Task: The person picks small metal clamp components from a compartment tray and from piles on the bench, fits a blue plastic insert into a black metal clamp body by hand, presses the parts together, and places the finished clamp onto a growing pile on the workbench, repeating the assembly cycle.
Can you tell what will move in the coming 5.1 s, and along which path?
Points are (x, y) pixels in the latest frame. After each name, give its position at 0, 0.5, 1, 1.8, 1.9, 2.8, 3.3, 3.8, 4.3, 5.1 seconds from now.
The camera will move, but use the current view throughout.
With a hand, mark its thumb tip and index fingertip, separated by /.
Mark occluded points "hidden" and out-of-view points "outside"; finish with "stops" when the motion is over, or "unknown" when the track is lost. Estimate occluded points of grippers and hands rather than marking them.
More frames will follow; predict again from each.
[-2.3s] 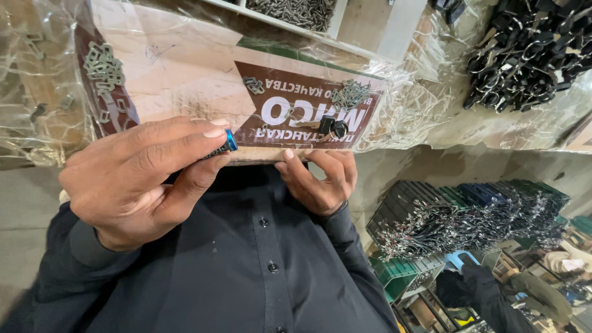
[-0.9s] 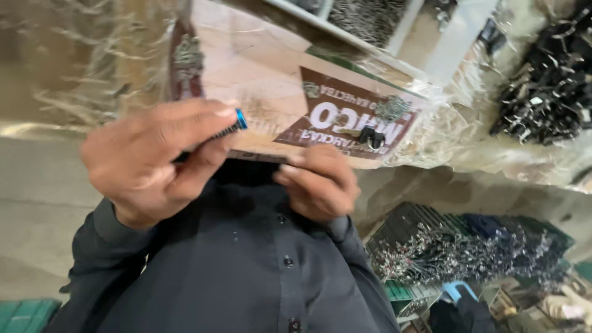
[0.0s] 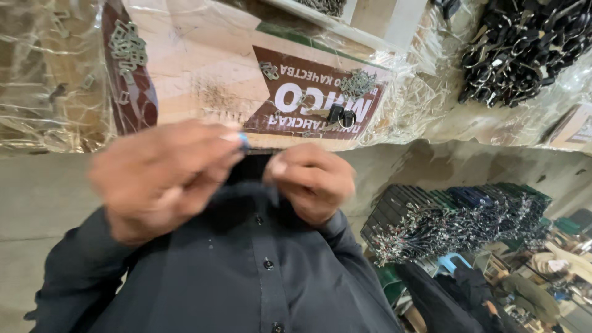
metal lock cylinder with blue cap: (240, 142) (283, 145) (285, 136) (288, 138) (289, 140) (291, 152) (293, 153) (296, 175) (297, 187) (299, 208)
left hand: (227, 154)/(228, 141) (253, 161)/(268, 139) (267, 162)/(277, 135) (269, 163)/(285, 137) (272, 165)/(287, 137) (278, 162)/(297, 120) (280, 165)/(303, 117) (285, 185)/(312, 144) (290, 194)/(290, 181) (294, 213)/(292, 202)
right hand: (269, 169)/(273, 162) (288, 159)/(316, 162) (284, 156)/(309, 158) (283, 157)/(301, 150) (283, 164)/(304, 144) (298, 167)/(309, 135) (302, 163)/(309, 141) (302, 197)/(313, 174) (308, 202)/(316, 187) (314, 216)/(316, 207)

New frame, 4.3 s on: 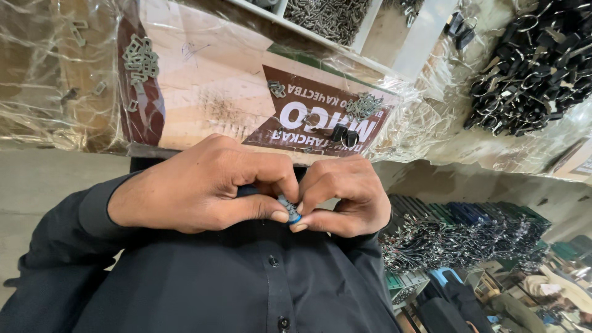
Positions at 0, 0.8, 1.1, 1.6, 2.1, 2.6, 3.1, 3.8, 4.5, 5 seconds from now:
metal lock cylinder with blue cap: (290, 209) (289, 229) (293, 242) (298, 242) (310, 200) (307, 178) (307, 178) (311, 174) (311, 171) (309, 168)
left hand: (281, 217)/(282, 204) (284, 234)/(284, 223) (288, 246)/(284, 233) (295, 245)/(289, 234) (292, 208)/(294, 200) (271, 197)/(296, 176) (285, 202)/(298, 179) (284, 197)/(307, 173) (285, 199)/(306, 171) (284, 197)/(305, 166)
right hand: (300, 223)/(308, 210) (303, 238)/(307, 229) (311, 246)/(312, 241) (315, 247)/(314, 238) (320, 227)/(328, 196) (299, 189)/(318, 178) (301, 186)/(315, 180) (307, 187)/(320, 184) (306, 186)/(316, 178) (309, 186)/(320, 179)

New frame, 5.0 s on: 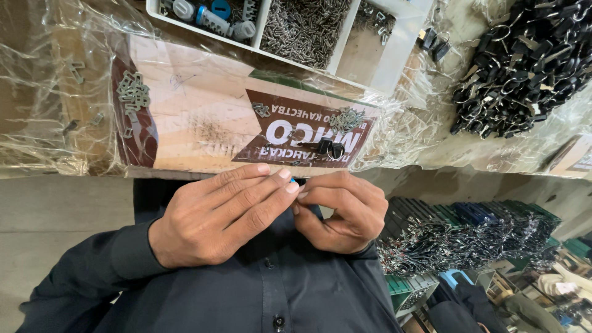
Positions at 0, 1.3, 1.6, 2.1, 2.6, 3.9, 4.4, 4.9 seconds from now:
metal lock cylinder with blue cap: (292, 182) (286, 176) (284, 183) (278, 178) (288, 178) hidden hidden hidden
black-headed keys on a ring: (328, 148) (328, 148) (328, 148) (328, 148) (323, 184) (376, 40) hidden hidden
left hand: (271, 210)/(287, 180) (263, 199)/(277, 175) (263, 196)/(278, 178) (269, 181)/(277, 163) (276, 183)/(284, 164) (234, 155)/(210, 133) (226, 127)/(211, 108) (209, 136)/(193, 126)
right hand: (296, 198)/(304, 191) (286, 186)/(316, 202) (295, 199)/(320, 177) (328, 153)/(348, 138) (318, 191)/(334, 175) (404, 55)/(409, 41) (540, 191)/(526, 179) (373, 200)/(368, 191)

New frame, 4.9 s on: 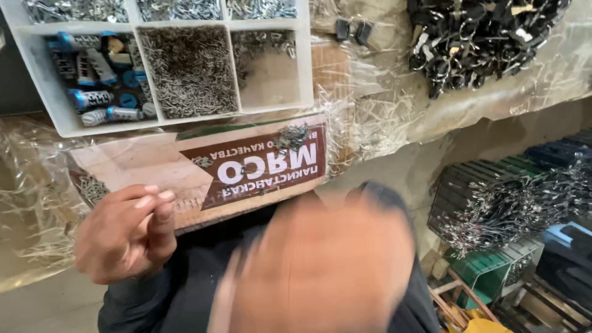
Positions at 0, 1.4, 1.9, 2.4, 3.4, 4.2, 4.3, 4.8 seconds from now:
metal lock cylinder with blue cap: hidden hidden hidden hidden (138, 105) (192, 229) (186, 228) (207, 229)
black-headed keys on a ring: hidden hidden hidden hidden hidden (261, 188) (233, 215) (263, 192)
black-headed keys on a ring: (352, 31) (345, 47) (348, 48) (345, 46) (346, 61) stops
left hand: (164, 198)/(144, 197) outside unknown
right hand: (300, 219)/(287, 214) (360, 41)/(365, 29) (365, 43)/(368, 30) (365, 40)/(367, 29) (306, 147)/(350, 97) (286, 178)/(288, 132) (294, 210)/(296, 143) (255, 199)/(253, 184)

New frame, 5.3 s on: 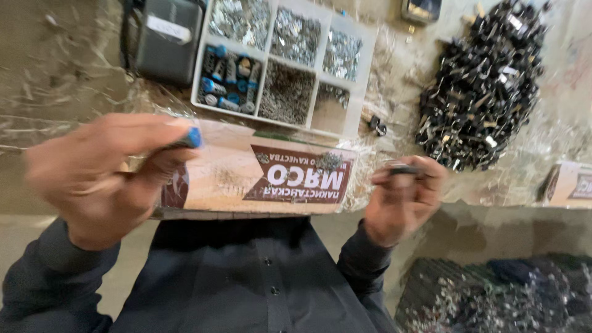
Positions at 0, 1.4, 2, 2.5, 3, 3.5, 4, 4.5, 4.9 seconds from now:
metal lock cylinder with blue cap: (186, 140) (266, 179) (268, 181) (265, 182) (275, 185) (270, 189) (276, 199) (265, 193) (257, 188)
black-headed keys on a ring: (403, 173) (283, 180) (285, 182) (311, 167) (311, 173) (293, 176) (297, 188) (355, 206) (312, 185)
left hand: (206, 148)/(202, 129) (258, 191)/(261, 170) (252, 188)/(259, 173) (260, 188)/(257, 171) (273, 194)/(270, 176) (271, 197)/(263, 165) (274, 210)/(276, 174) (241, 192)/(242, 176) (254, 192)/(253, 177)
right hand: (395, 176)/(408, 161) (287, 194)/(294, 177) (284, 182)/(289, 172) (323, 181)/(322, 165) (316, 191)/(330, 178) (302, 202)/(329, 167) (309, 209)/(326, 179) (344, 210)/(353, 202) (318, 187)/(321, 180)

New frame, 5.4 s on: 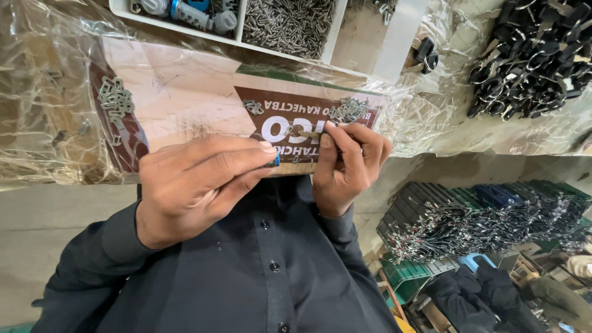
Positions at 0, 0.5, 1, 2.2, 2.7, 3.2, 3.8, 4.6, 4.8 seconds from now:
metal lock cylinder with blue cap: (272, 161) (277, 169) (281, 160) (257, 161) (283, 180) (291, 209) (221, 177) (222, 180) (220, 183)
left hand: (263, 169)/(265, 150) (270, 175)/(272, 151) (258, 170)/(265, 151) (257, 172)/(243, 150) (277, 189)/(267, 172) (278, 225)/(293, 192) (232, 201)/(215, 156) (235, 201)/(217, 156) (233, 205)/(218, 161)
right hand: (326, 134)/(331, 127) (283, 190)/(298, 178) (281, 175)/(285, 161) (364, 191)/(377, 187) (299, 188)/(301, 169) (308, 203)/(307, 193) (255, 162)/(274, 142) (236, 173)/(257, 140) (236, 178)/(245, 159)

